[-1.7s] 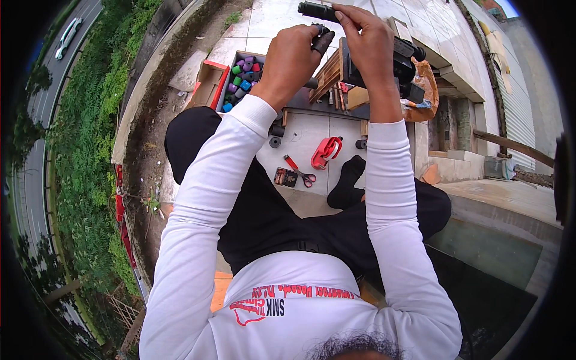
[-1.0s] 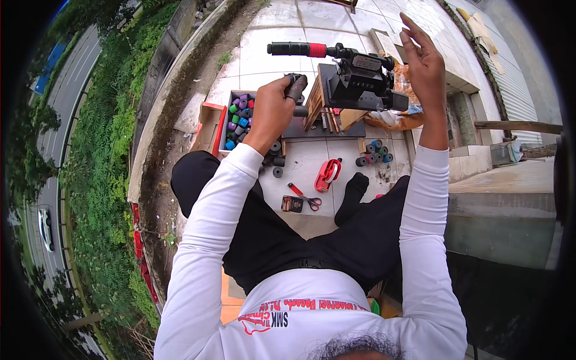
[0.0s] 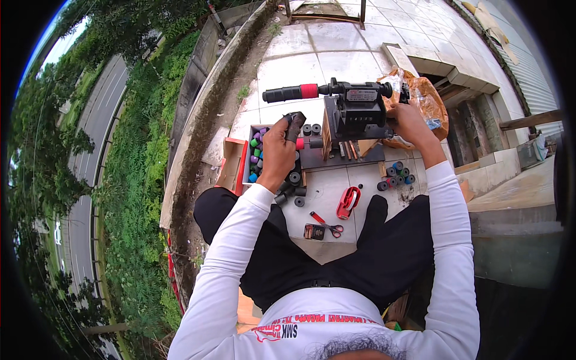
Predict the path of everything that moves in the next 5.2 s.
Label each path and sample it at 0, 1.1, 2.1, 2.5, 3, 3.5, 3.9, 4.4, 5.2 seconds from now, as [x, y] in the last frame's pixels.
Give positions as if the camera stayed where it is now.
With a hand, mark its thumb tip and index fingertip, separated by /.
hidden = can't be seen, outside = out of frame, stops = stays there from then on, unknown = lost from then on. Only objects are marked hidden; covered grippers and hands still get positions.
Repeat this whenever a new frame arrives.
black crank handle of the winding machine: [392, 120] [401, 95] [385, 84] [386, 92] [388, 107] [393, 124] [402, 110] [389, 82] [399, 122]
right hand: [390, 122]/[385, 116] [401, 99]/[396, 88] [390, 88]/[381, 80] [384, 94]/[383, 92] [382, 111]/[379, 106] [391, 125]/[387, 119] [403, 115]/[400, 102] [391, 85]/[385, 75] [397, 126]/[394, 119]

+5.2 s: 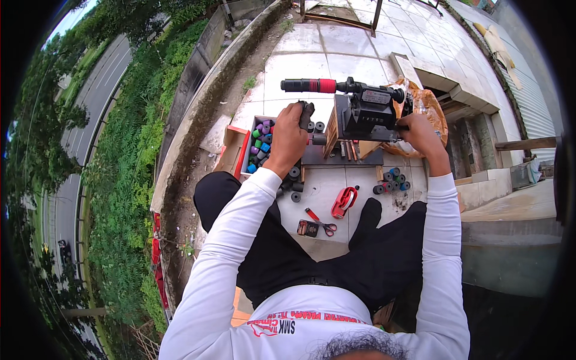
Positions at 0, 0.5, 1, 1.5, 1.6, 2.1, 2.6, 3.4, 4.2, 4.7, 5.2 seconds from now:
black crank handle of the winding machine: [402, 128] [403, 91] [396, 107] [411, 112] [410, 102] [401, 98] [400, 126] [404, 90] [400, 127] [410, 97] [405, 104]
right hand: [400, 131]/[398, 125] [403, 93]/[400, 84] [388, 115]/[387, 108] [410, 118]/[407, 109] [408, 108]/[406, 99] [395, 98]/[393, 89] [397, 132]/[395, 126] [401, 93]/[398, 85] [396, 130]/[395, 125] [407, 100]/[405, 91] [398, 106]/[398, 101]

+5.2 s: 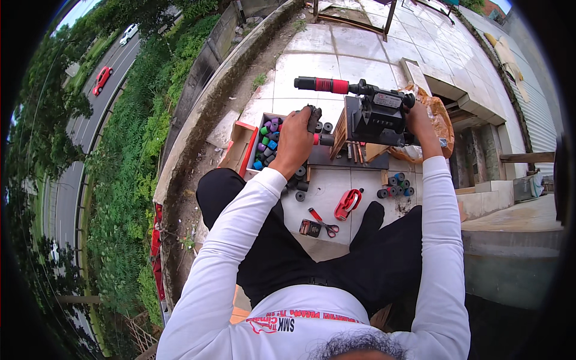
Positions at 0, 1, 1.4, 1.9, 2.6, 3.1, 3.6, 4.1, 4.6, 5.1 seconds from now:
black crank handle of the winding machine: [408, 108] [413, 115] [414, 104] [404, 106] [405, 131] [414, 104] [401, 106] [399, 130] [404, 129] [411, 107]
right hand: [400, 109]/[401, 104] [410, 121]/[408, 113] [411, 104]/[409, 95] [397, 106]/[398, 101] [403, 136]/[401, 128] [410, 105]/[408, 94] [394, 109]/[394, 103] [397, 133]/[397, 125] [402, 133]/[402, 123] [409, 109]/[409, 98]

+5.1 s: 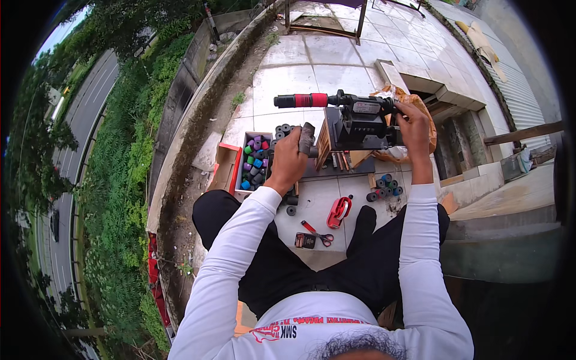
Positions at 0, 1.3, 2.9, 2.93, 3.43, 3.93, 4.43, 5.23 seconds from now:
black crank handle of the winding machine: [399, 112] [397, 127] [398, 125] [399, 122] [386, 99] [386, 127] [398, 129] [385, 103]
right hand: [397, 114]/[396, 103] [396, 130]/[395, 120] [396, 127]/[396, 116] [396, 124]/[396, 114] [382, 100]/[381, 92] [378, 127]/[378, 121] [396, 130]/[395, 120] [379, 105]/[379, 100]

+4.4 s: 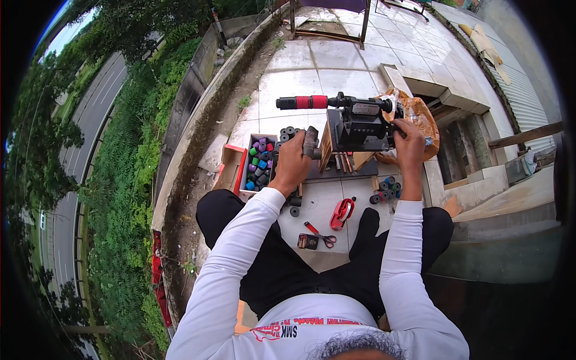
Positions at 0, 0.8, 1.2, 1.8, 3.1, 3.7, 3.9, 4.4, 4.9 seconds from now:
black crank handle of the winding machine: [398, 130] [386, 105] [387, 133] [397, 126] [390, 139] [397, 106] [388, 100] [389, 119] [393, 137]
right hand: [396, 131]/[395, 121] [380, 108]/[380, 102] [380, 131]/[381, 124] [395, 127]/[395, 116] [387, 139]/[386, 129] [394, 105]/[393, 96] [386, 101]/[384, 94] [379, 117]/[381, 113] [390, 138]/[390, 128]

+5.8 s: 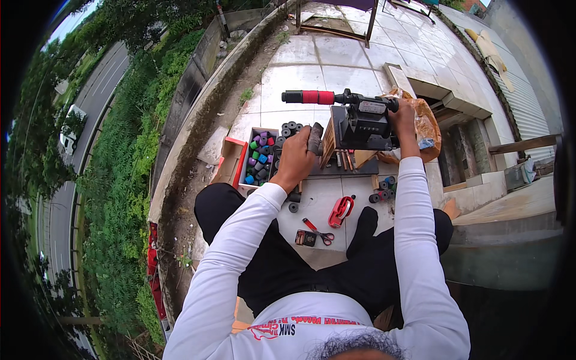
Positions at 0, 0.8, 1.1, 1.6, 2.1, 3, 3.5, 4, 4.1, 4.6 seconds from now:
black crank handle of the winding machine: [392, 106] [404, 131] [403, 107] [394, 108] [397, 139] [392, 101] [393, 131] [404, 127] [408, 118] [392, 105]
right hand: [386, 106]/[385, 99] [401, 132]/[400, 121] [400, 107]/[400, 97] [386, 109]/[387, 105] [394, 138]/[393, 129] [390, 101]/[388, 95] [386, 129]/[387, 123] [402, 128]/[402, 118] [403, 119]/[404, 109] [390, 104]/[388, 98]

